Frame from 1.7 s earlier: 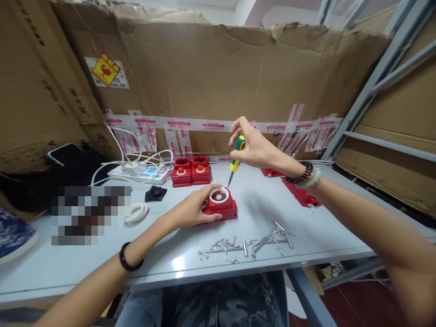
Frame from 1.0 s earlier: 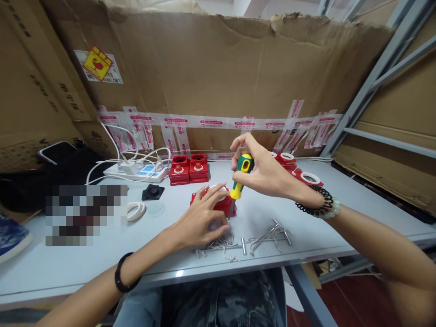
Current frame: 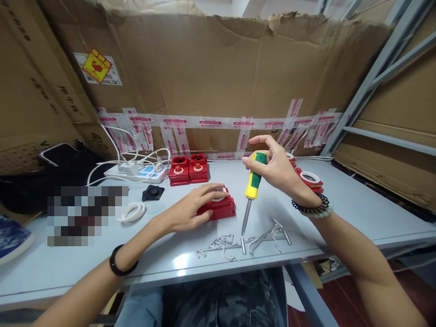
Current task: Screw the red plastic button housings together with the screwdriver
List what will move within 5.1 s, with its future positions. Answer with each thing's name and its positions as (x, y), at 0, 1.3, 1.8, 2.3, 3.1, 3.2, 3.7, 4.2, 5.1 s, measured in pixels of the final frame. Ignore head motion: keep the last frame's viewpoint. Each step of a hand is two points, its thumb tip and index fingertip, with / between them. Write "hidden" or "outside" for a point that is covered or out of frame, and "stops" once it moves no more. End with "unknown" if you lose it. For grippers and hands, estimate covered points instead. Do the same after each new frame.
green and yellow screwdriver: (253, 190) (225, 183) (222, 187) (222, 190) (220, 185) (219, 187) (219, 185) (224, 185) (224, 186)
red plastic housing cover: (218, 201) (206, 198) stops
red plastic housing base: (221, 213) (207, 216) stops
white plastic ring: (217, 193) (204, 185) stops
left hand: (210, 212)/(228, 197) (213, 189)/(212, 179) stops
right hand: (243, 163)/(250, 144) (218, 155)/(227, 164) (207, 160)/(223, 163) (218, 183)/(216, 168) (213, 169)/(213, 167) (216, 180)/(208, 176) (214, 176)/(211, 169) (220, 175)/(206, 158) (211, 174)/(208, 153)

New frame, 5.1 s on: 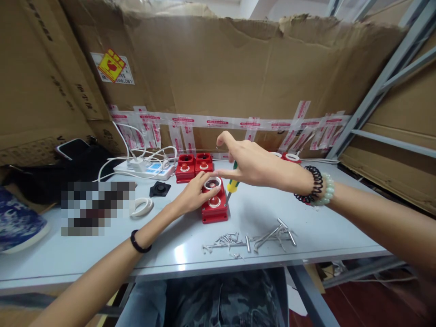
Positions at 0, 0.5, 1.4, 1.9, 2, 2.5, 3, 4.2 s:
green and yellow screwdriver: (233, 184) (230, 183) (232, 184) (228, 180) (227, 180) (227, 178) (235, 180) (255, 177)
left hand: (219, 188)/(220, 179) (220, 188)/(220, 178) (220, 188)/(220, 179) (220, 188)/(220, 179) (219, 188)/(220, 178) (219, 188)/(220, 178) (219, 187)/(220, 175) (215, 197)/(221, 185)
right hand: (220, 173)/(218, 152) (220, 169)/(219, 159) (226, 176)/(222, 156) (224, 169)/(221, 160) (223, 175)/(218, 161) (227, 174)/(225, 163) (234, 171)/(234, 158) (254, 166)/(257, 154)

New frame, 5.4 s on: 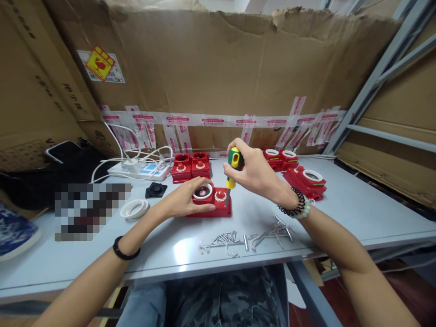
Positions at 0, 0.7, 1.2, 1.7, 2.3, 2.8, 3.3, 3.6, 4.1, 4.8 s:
right hand: (227, 166)/(230, 158) (222, 165)/(229, 162) (220, 159)/(233, 163) (222, 166)/(224, 163) (230, 174)/(219, 167) (221, 169)/(226, 155) (221, 168)/(223, 156) (229, 178)/(223, 167) (227, 167)/(225, 158) (228, 170)/(222, 160)

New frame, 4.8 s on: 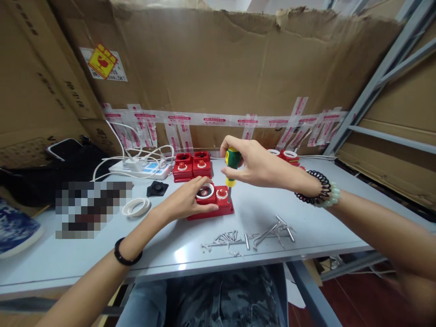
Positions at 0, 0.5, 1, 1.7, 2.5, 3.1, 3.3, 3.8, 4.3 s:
green and yellow screwdriver: (231, 178) (234, 180) (233, 178) (230, 178) (239, 194) (253, 187) (259, 182) (241, 185) (274, 188)
red plastic housing cover: (213, 196) (214, 196) (213, 196) (213, 196) (213, 195) (215, 194) (215, 194) (214, 185) (237, 162)
white plastic ring: (205, 191) (205, 191) (204, 190) (204, 190) (205, 189) (208, 189) (208, 189) (204, 179) (230, 151)
black square dial piece: hidden hidden hidden hidden hidden hidden hidden (205, 203) (203, 194)
left hand: (218, 206)/(214, 188) (218, 207)/(214, 188) (218, 206)/(212, 189) (219, 207)/(213, 188) (217, 202)/(216, 174) (237, 236)/(230, 228) (223, 210)/(225, 190) (213, 194)/(212, 174) (209, 200)/(212, 188)
right hand: (231, 169)/(226, 159) (231, 174)/(223, 153) (233, 176)/(226, 159) (231, 174)/(228, 160) (236, 183)/(231, 170) (251, 171)/(252, 157) (255, 165)/(257, 153) (225, 202)/(222, 167) (241, 174)/(246, 159)

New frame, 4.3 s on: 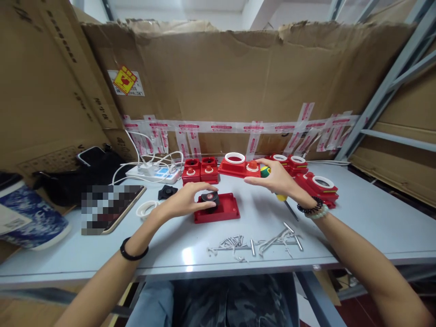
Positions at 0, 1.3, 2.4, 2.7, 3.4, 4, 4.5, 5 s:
green and yellow screwdriver: (279, 193) (277, 197) (287, 217) (279, 205) (264, 184) (262, 187) (256, 190) (249, 193)
red plastic housing cover: (241, 168) (237, 173) (258, 197) (252, 197) (243, 179) (240, 183) (234, 190) (229, 193)
white plastic ring: (234, 158) (229, 165) (240, 191) (237, 186) (233, 176) (230, 181) (219, 193) (216, 195)
black square dial piece: (209, 199) (169, 193) (162, 194) stops
left hand: (215, 205)/(218, 193) (178, 207)/(181, 195) (239, 209)/(246, 187) (236, 202)/(239, 173) (235, 195)/(239, 169) (231, 189)/(235, 171) (225, 175)/(222, 197) (220, 175)/(221, 198)
right hand: (246, 180)/(251, 165) (243, 187)/(247, 167) (249, 176)/(243, 200) unknown

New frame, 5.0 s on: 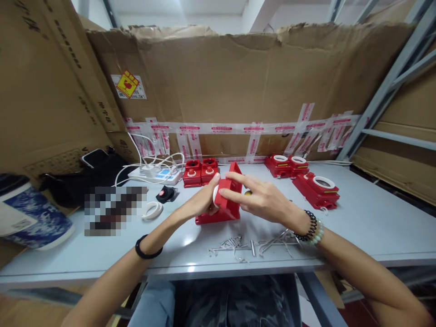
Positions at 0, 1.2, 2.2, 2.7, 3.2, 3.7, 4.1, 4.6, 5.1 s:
green and yellow screwdriver: (249, 193) hidden (259, 192) (257, 196) (258, 189) (256, 193) (267, 206) (257, 198) (271, 191)
red plastic housing cover: (229, 193) (233, 197) (234, 197) (232, 204) (238, 188) (237, 192) (229, 198) (217, 201) (244, 177)
red plastic housing base: (217, 216) (217, 216) (217, 216) (217, 216) (217, 216) (217, 216) (217, 216) (217, 216) (243, 187)
white plastic ring: (216, 195) (220, 196) (223, 194) (210, 197) (143, 218) (140, 228) (135, 227) stops
left hand: (220, 176)/(222, 199) (223, 183)/(224, 202) (227, 205)/(230, 177) (206, 186)/(219, 188) (150, 222)/(154, 206) (153, 229)/(158, 207) (209, 196)/(227, 183) (211, 211)/(208, 193) (207, 203)/(208, 185)
right hand: (245, 193)/(222, 190) (244, 198)/(229, 184) (242, 208)/(235, 171) (242, 208)/(231, 183) (242, 204)/(236, 173) (241, 207)/(230, 179) (223, 185)/(226, 199) (231, 213)/(224, 185) (248, 188)/(254, 180)

